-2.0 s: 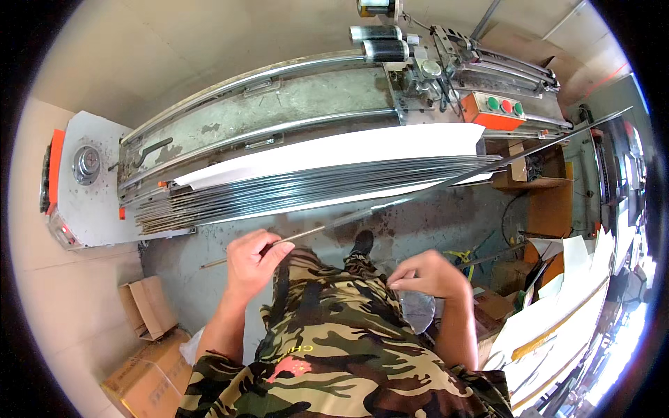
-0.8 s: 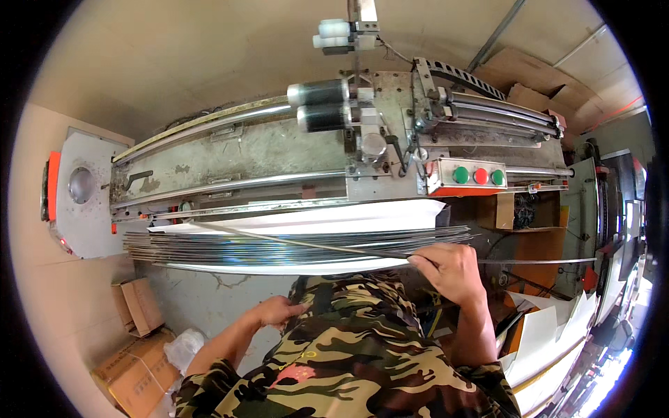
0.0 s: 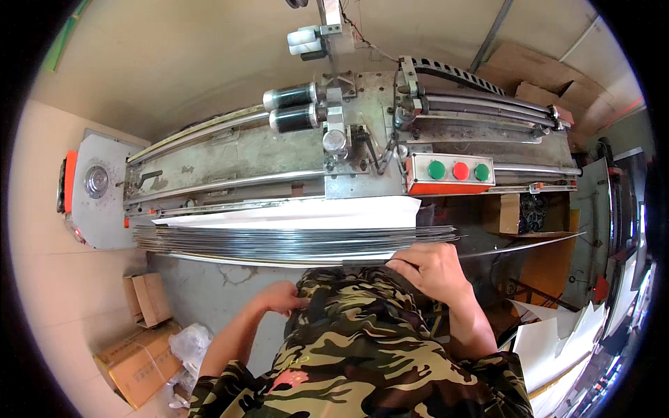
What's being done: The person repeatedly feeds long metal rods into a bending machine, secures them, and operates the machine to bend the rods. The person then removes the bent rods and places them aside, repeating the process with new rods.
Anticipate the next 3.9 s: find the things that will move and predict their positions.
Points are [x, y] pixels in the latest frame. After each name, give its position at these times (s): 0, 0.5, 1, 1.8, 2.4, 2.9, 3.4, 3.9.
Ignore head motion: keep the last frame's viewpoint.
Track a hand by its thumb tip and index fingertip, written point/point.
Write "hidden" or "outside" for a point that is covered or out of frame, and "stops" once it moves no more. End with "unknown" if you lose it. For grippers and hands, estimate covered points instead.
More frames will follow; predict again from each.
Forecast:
long thin dark metal rod: [397, 262] [397, 250] [354, 208] [352, 142] [362, 102] [411, 101] [405, 92] [400, 92]
left hand: [311, 301]/[295, 305] [317, 293]/[316, 288] [247, 155]/[251, 150] [323, 93]/[330, 102] [316, 102]/[322, 94] [322, 91]/[309, 91] [305, 102]/[308, 101] [293, 105]/[300, 100]
right hand: [394, 263]/[400, 258] [390, 252]/[397, 249] [327, 213]/[342, 213] [303, 159]/[318, 155] [304, 127]/[320, 127] [365, 111]/[376, 110] [361, 101]/[373, 100] [348, 98]/[358, 91]

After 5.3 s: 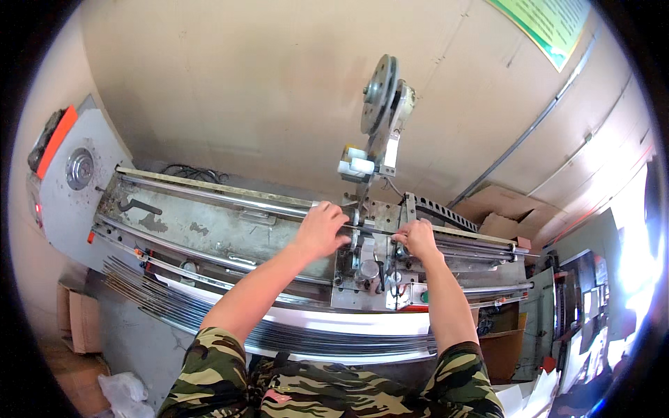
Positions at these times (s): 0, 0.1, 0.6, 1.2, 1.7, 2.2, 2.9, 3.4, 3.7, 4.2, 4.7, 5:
long thin dark metal rod: [418, 238] [411, 237] [331, 212] [178, 191] [134, 183] [135, 187] [167, 210] [186, 203] [181, 191] [168, 181] [153, 173] [146, 171]
left hand: [346, 238]/[346, 220] [337, 250]/[339, 222] [256, 213]/[261, 200] [138, 194]/[141, 181] [105, 184]/[108, 173] [101, 186]/[104, 174] [97, 188]/[100, 184] [99, 169]/[100, 169] [96, 160]/[98, 162] [94, 160]/[97, 157] stops
right hand: [393, 239]/[399, 235] [391, 239]/[397, 235] [319, 221]/[324, 203] [163, 304]/[162, 281] [105, 288]/[107, 258] [166, 224]/[179, 186] [152, 230]/[171, 194] [144, 212]/[164, 177] [144, 206]/[167, 169] [145, 198]/[173, 162] [142, 192]/[166, 159] [130, 185]/[154, 155]

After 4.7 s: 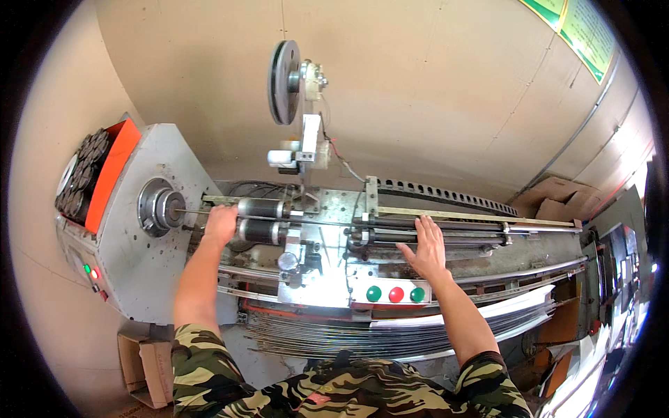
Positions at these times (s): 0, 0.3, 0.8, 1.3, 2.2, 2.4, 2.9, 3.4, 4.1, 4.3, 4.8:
long thin dark metal rod: [340, 224] [339, 224] [338, 224] [341, 222] [322, 212] [322, 213] [323, 214] [308, 212] [292, 211] [285, 211] [277, 212]
left hand: [231, 218]/[233, 214] [232, 217]/[234, 216] [231, 217]/[233, 216] [230, 216]/[233, 214] [224, 207]/[227, 204] [225, 208]/[228, 205] [232, 210]/[235, 205] [238, 211]/[240, 207] [246, 213]/[248, 209] stops
right hand: [400, 245]/[419, 219] [386, 243]/[406, 218] [366, 237]/[389, 211] [364, 233]/[387, 210] [359, 228]/[386, 204] [361, 228]/[388, 202] [367, 227]/[392, 204] [376, 229]/[397, 206] [383, 230]/[403, 206] stops

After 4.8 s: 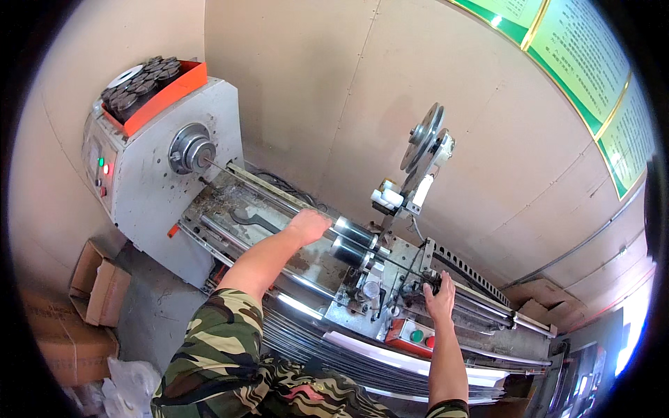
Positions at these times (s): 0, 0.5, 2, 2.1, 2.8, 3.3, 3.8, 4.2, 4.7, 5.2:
long thin dark metal rod: [345, 238] [337, 236] [339, 236] [339, 236] [321, 217] [322, 221] [336, 234] [341, 234] [303, 211] [305, 215]
left hand: [320, 228]/[321, 226] [301, 220]/[305, 217] [285, 206]/[294, 204] [286, 206]/[295, 204] [285, 201]/[291, 199] [302, 209]/[307, 207] [320, 227]/[323, 226] [332, 235]/[336, 232] [348, 241]/[348, 240] [343, 237]/[345, 235]
right hand: [427, 287]/[444, 272] [423, 281]/[437, 269] [371, 250]/[384, 243] [372, 250]/[385, 243] [365, 251]/[383, 238] [370, 256]/[387, 240] [385, 260]/[396, 248] [392, 263]/[403, 251] [404, 267]/[414, 256] [398, 265]/[409, 253]

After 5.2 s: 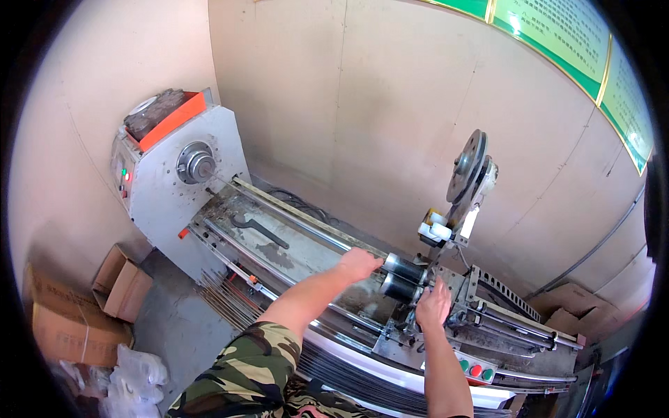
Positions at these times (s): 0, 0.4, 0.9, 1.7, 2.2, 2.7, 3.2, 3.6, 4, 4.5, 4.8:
long thin dark metal rod: [334, 246] [338, 251] [339, 252] [349, 260] [346, 259] [349, 261] [347, 262] [348, 261] [344, 259] [330, 252] [326, 247]
left hand: [371, 266]/[373, 264] [355, 263]/[360, 260] [355, 264]/[359, 261] [349, 263]/[359, 260] [350, 266]/[357, 263] [351, 267]/[358, 265] [352, 268]/[359, 266] [352, 269]/[360, 266] [349, 266]/[359, 265] [335, 260]/[346, 258] [320, 251]/[333, 249]

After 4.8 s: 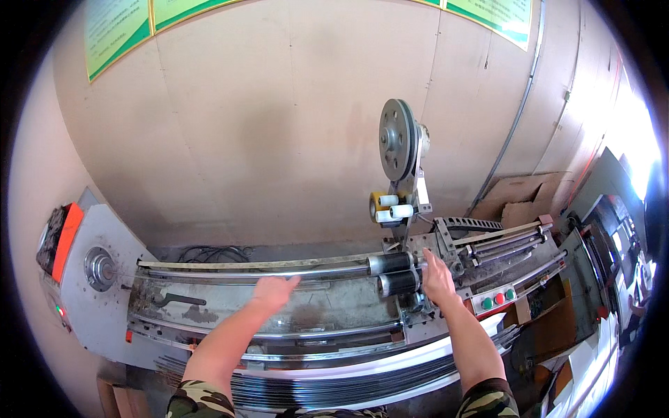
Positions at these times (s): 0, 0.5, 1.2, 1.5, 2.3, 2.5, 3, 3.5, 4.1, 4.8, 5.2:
long thin dark metal rod: [287, 281] [259, 284] [233, 284] [224, 283] [230, 284] [232, 285] [302, 390] hidden hidden hidden hidden
left hand: [286, 289]/[295, 279] [243, 290]/[254, 282] [193, 285]/[203, 277] [177, 283]/[186, 276] [150, 280]/[156, 274] [154, 280]/[159, 274] [237, 392]/[238, 385] [273, 391]/[275, 382] [434, 400]/[433, 394] [523, 345]/[523, 341] [521, 334]/[517, 329]
right hand: [423, 269]/[425, 249] [334, 292]/[339, 277] [299, 294]/[302, 280] [276, 294]/[281, 281] [217, 294]/[218, 281] [242, 291]/[243, 286] [359, 386]/[359, 382] [337, 389]/[342, 381] [520, 363]/[521, 361] unknown

